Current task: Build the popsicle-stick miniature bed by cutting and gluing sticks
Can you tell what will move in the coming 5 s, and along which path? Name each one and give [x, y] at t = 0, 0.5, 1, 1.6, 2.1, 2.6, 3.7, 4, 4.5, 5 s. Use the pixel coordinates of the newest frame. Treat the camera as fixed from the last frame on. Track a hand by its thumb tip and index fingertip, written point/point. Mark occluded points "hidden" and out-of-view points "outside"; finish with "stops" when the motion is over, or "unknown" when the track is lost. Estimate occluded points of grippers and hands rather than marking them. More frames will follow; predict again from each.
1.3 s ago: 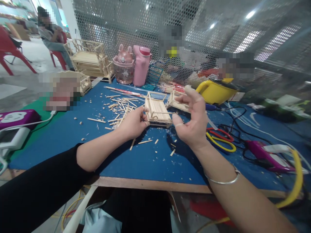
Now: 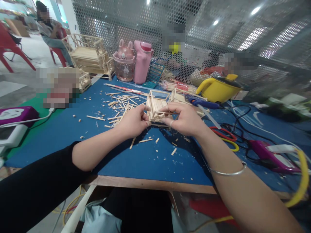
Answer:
left hand: [148, 124]/[151, 112] [148, 123]/[151, 112] [148, 123]/[151, 112] [148, 123]/[151, 112] [149, 123]/[151, 112] [150, 124]/[152, 113] [151, 122]/[154, 117] [153, 125]/[153, 121] stops
right hand: [163, 118]/[158, 114] [163, 118]/[158, 117] [165, 120]/[157, 101] [163, 120]/[156, 99] [170, 120]/[156, 98] [160, 120]/[161, 119] [159, 119]/[163, 122] [159, 119]/[161, 121] [160, 118]/[162, 120] [166, 122]/[160, 109]

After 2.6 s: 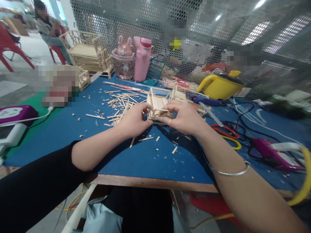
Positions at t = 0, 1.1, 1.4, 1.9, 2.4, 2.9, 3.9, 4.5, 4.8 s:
left hand: [150, 122]/[152, 111] [151, 120]/[155, 115] [153, 123]/[154, 119] [153, 124]/[156, 119] [154, 125]/[155, 119] [151, 114]/[153, 105] [154, 117]/[152, 94] [146, 116]/[150, 94] [138, 99]/[140, 83]
right hand: [161, 118]/[162, 117] [160, 117]/[164, 120] [159, 117]/[162, 119] [160, 117]/[163, 118] [167, 120]/[160, 106] [175, 117]/[173, 86] [165, 114]/[174, 77] [184, 102]/[187, 77] [279, 78]/[275, 72]

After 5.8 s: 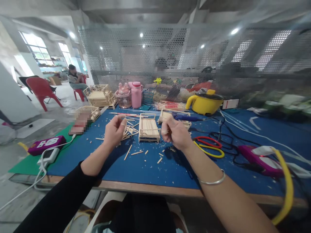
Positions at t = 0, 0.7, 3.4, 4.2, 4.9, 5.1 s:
very short wooden stick piece: [146, 152] [146, 152] hidden [146, 151] [150, 132] [151, 128]
left hand: [127, 120]/[127, 117] [124, 122]/[123, 122] [147, 160]/[130, 136] [104, 145]/[104, 138] [137, 128]/[137, 113] [134, 130]/[134, 111]
right hand: [167, 117]/[163, 131] [183, 110]/[154, 125] unknown

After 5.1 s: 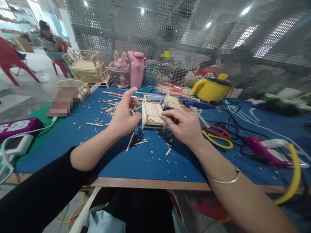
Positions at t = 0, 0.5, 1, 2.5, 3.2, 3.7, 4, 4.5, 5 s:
very short wooden stick piece: [161, 115] [154, 116] [142, 150] stops
small thin wooden stick offcut: [169, 145] [169, 145] [169, 145] [169, 144] [165, 121] [153, 119] [152, 119] [151, 127] [151, 134]
left hand: [139, 115]/[140, 90] [155, 120]/[155, 95] [158, 136]/[162, 131] [141, 100]/[142, 101] [139, 113]/[139, 96] [144, 124]/[145, 100] [144, 124]/[145, 100] [106, 89]/[102, 73] [122, 117]/[118, 115]
right hand: [162, 118]/[159, 117] [155, 115]/[155, 118] [178, 146]/[174, 146] [171, 145]/[170, 145] [166, 121]/[167, 125] [156, 121]/[157, 122] [154, 121]/[154, 120] [162, 132]/[157, 133] [158, 134]/[158, 137]

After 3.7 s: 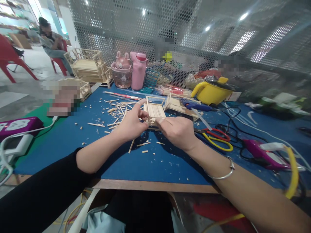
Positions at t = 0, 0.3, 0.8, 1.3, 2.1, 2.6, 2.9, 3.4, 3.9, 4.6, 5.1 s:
small thin wooden stick offcut: [155, 120] [154, 120] [154, 128] [153, 135] stops
left hand: [146, 125]/[148, 101] [147, 125]/[148, 101] [109, 89]/[106, 73] [123, 117]/[120, 115] [121, 102]/[118, 105] [118, 122]/[111, 123] [116, 110]/[115, 109] [133, 119]/[134, 117] [137, 118]/[137, 118] [120, 107]/[120, 107] [119, 103]/[119, 100]
right hand: [159, 122]/[160, 123] [157, 122]/[156, 122] [165, 134]/[160, 135] [161, 135]/[161, 138] [160, 135]/[160, 139] [160, 135]/[160, 138] [160, 135]/[160, 138] [160, 134]/[159, 137] [165, 125]/[165, 121] [165, 126]/[167, 127] [165, 126]/[168, 127]

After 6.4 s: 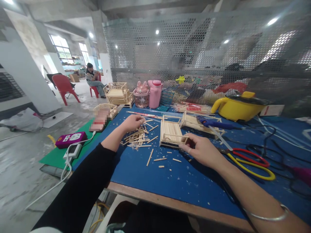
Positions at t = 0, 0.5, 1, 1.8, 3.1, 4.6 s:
very short wooden stick piece: [161, 166] [161, 166] [161, 166] [161, 166] [163, 166] [175, 147]
left hand: [144, 121]/[144, 122] [150, 125]/[149, 121] [135, 133]/[135, 132] [144, 126]/[141, 123] [157, 132]/[157, 130] [161, 143]/[161, 124]
right hand: [180, 144]/[183, 145] [182, 146]/[183, 146] [184, 146]/[180, 132] [181, 164]/[178, 164] [167, 167]/[165, 168] [177, 155]/[176, 154]

